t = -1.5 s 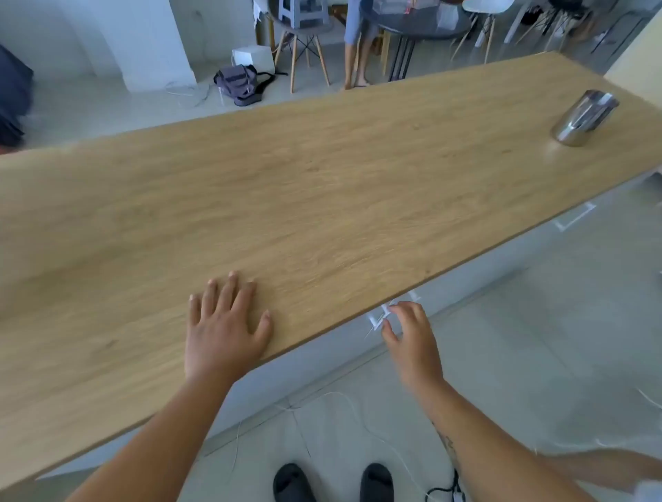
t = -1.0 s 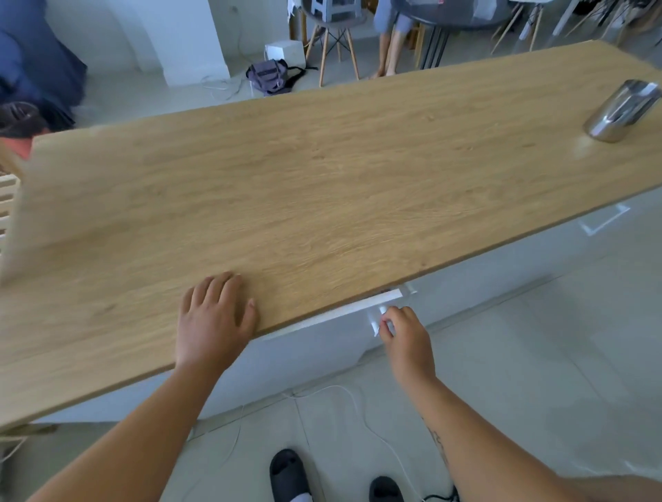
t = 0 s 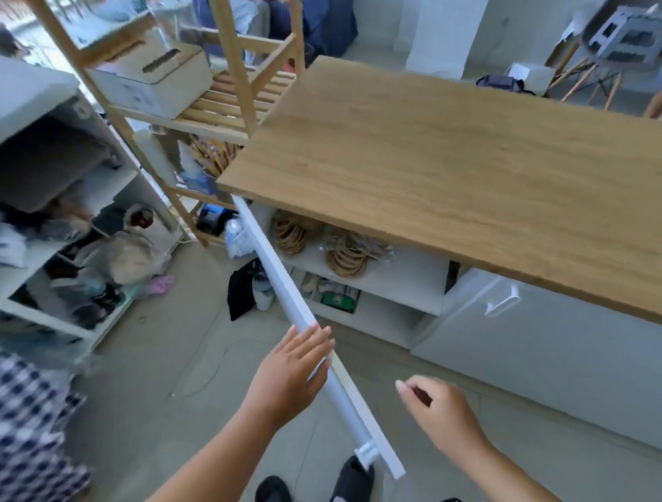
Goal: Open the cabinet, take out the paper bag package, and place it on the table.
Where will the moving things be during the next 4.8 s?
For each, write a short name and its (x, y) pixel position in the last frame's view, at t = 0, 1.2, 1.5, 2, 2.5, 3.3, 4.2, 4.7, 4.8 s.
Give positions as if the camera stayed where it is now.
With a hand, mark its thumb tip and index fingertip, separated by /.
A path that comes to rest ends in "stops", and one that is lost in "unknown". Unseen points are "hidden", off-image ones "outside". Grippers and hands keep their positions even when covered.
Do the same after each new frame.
white cabinet door: (300, 319) (178, 327) (160, 335) (187, 299) stops
left hand: (327, 362)/(333, 348) (97, 365)/(70, 332) (174, 328)/(160, 291) (270, 280)/(258, 253) (309, 248)/(298, 241) (343, 232)/(311, 229) (346, 254)/(326, 248) stops
right hand: (399, 386)/(414, 407) (164, 330)/(149, 296) (234, 309)/(236, 276) (329, 279)/(334, 256) (359, 253)/(375, 251) (358, 272)/(366, 272) (367, 257)/(386, 263) (380, 256)/(379, 260) (380, 260)/(378, 262)

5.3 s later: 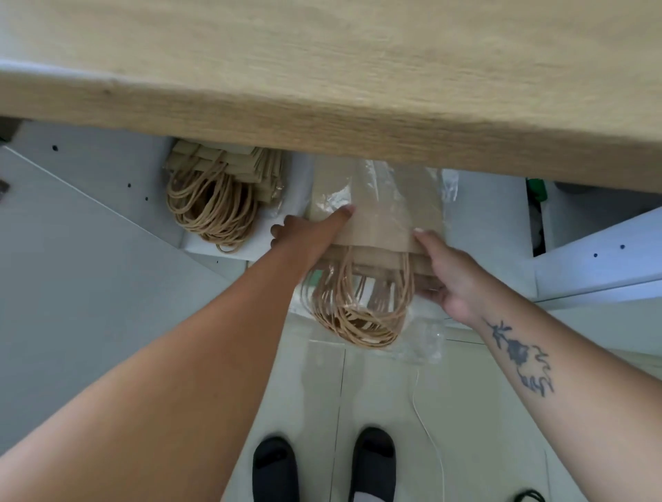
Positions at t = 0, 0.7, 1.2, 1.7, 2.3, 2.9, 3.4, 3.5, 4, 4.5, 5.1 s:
wide plastic-wrapped paper bag package: (372, 238) (377, 335) outside hidden hidden outside outside outside outside outside outside
left hand: (352, 203)/(290, 217) (331, 304)/(313, 314) outside unknown
right hand: (411, 229)/(404, 246) (428, 337)/(429, 330) unknown

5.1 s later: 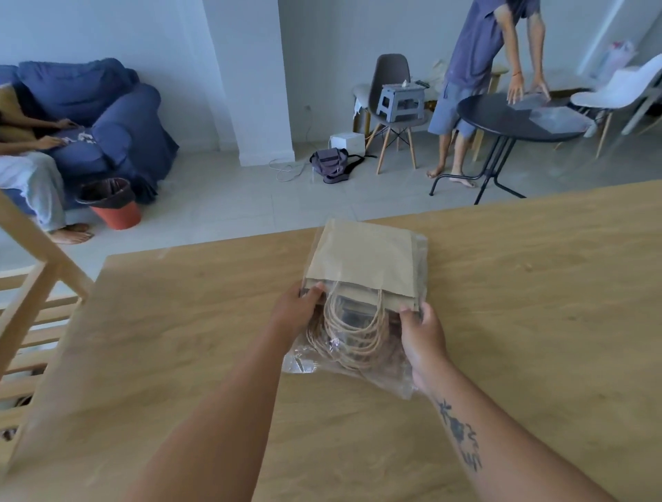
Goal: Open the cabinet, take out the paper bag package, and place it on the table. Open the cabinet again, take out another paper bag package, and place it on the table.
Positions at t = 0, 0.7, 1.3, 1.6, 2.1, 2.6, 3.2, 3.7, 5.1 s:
left hand: (321, 282)/(326, 289) (280, 327)/(257, 312) outside/(212, 484) outside outside outside outside outside/(145, 499) outside
right hand: (407, 304)/(415, 297) (422, 331)/(440, 323) outside/(375, 445) outside outside outside outside/(200, 494) (203, 478)/(206, 463) outside

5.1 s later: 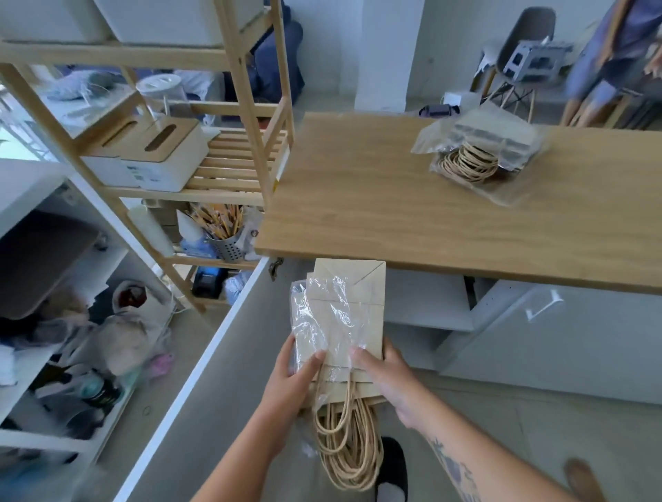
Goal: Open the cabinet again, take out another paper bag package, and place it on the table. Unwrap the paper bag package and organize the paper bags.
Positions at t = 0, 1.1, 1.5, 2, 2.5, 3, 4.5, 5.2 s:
narrow plastic-wrapped paper bag package: (341, 357) (365, 142) (356, 133) (354, 139) (349, 139) (358, 140) (337, 109) (339, 113)
left hand: (325, 349)/(297, 331) (350, 142)/(336, 145) (330, 136)/(313, 146) (332, 131)/(320, 136) (322, 138)/(315, 141) (328, 134)/(317, 139) (326, 114)/(309, 114) (311, 183)/(304, 175)
right hand: (349, 349)/(353, 335) (367, 141)/(371, 139) (364, 114)/(370, 123) (374, 134)/(374, 134) (373, 136)/(372, 132) (380, 140)/(377, 137) (350, 117)/(353, 116) (354, 157)/(336, 131)

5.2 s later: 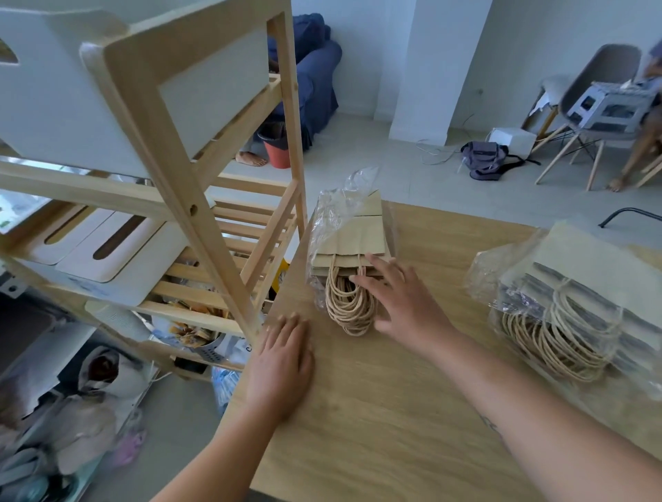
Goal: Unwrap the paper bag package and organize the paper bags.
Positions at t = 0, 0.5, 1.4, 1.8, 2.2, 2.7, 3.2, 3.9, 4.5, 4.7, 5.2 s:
stack of brown paper bags: hidden (357, 253) (358, 246) (425, 261) (461, 368) (414, 383) (424, 377) (393, 433) (384, 448) (394, 454) (444, 476)
left hand: (308, 343)/(303, 318) (309, 351)/(305, 331) (330, 293)/(305, 252) (395, 273)/(375, 217) (420, 377)/(412, 336) (397, 403)/(383, 364) (416, 420)/(382, 357) (394, 439)/(360, 386) (383, 420)/(363, 373) (375, 421)/(365, 376) (467, 480)/(449, 411)
right hand: (376, 317)/(353, 276) (370, 327)/(361, 302) (393, 253)/(402, 258) (471, 203)/(476, 215) (494, 282)/(475, 268) (475, 417)/(473, 302) (435, 417)/(442, 358) (409, 432)/(415, 384) (385, 461)/(402, 412) (419, 463)/(434, 410) (478, 487)/(487, 428)

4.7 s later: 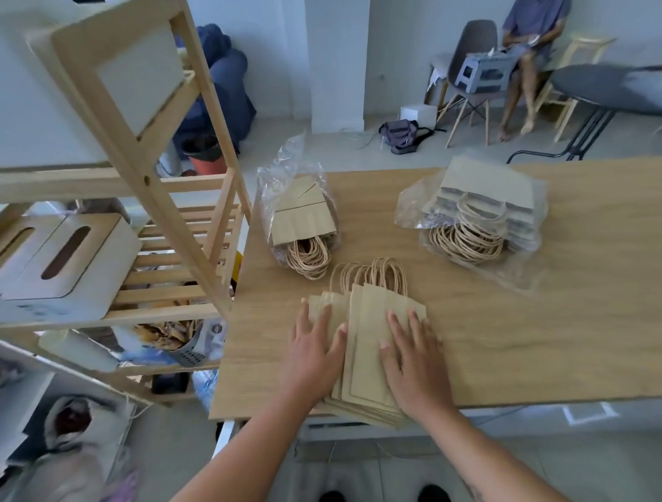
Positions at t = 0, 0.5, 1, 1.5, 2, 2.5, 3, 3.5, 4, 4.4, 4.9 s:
stack of brown paper bags: (367, 347) (408, 349) (431, 344) (434, 339) (438, 339) (439, 339) (431, 337) (425, 338) (431, 341) (421, 341) (419, 342)
left hand: (346, 324)/(331, 299) (423, 344)/(401, 304) (415, 336)/(398, 298) (417, 336)/(393, 294) (416, 337)/(390, 294) (415, 334)/(389, 294) (407, 327)/(389, 295) (360, 323)/(326, 307) (375, 311)/(327, 301) (385, 289)/(336, 311) (398, 293)/(352, 312)
right hand: (386, 343)/(391, 309) (431, 345)/(430, 308) (464, 355)/(461, 313) (456, 354)/(467, 306) (470, 352)/(477, 306) (482, 337)/(481, 305) (508, 343)/(522, 313) (507, 348)/(516, 320) (491, 354)/(494, 324) (458, 351)/(463, 316) (447, 349)/(448, 313)

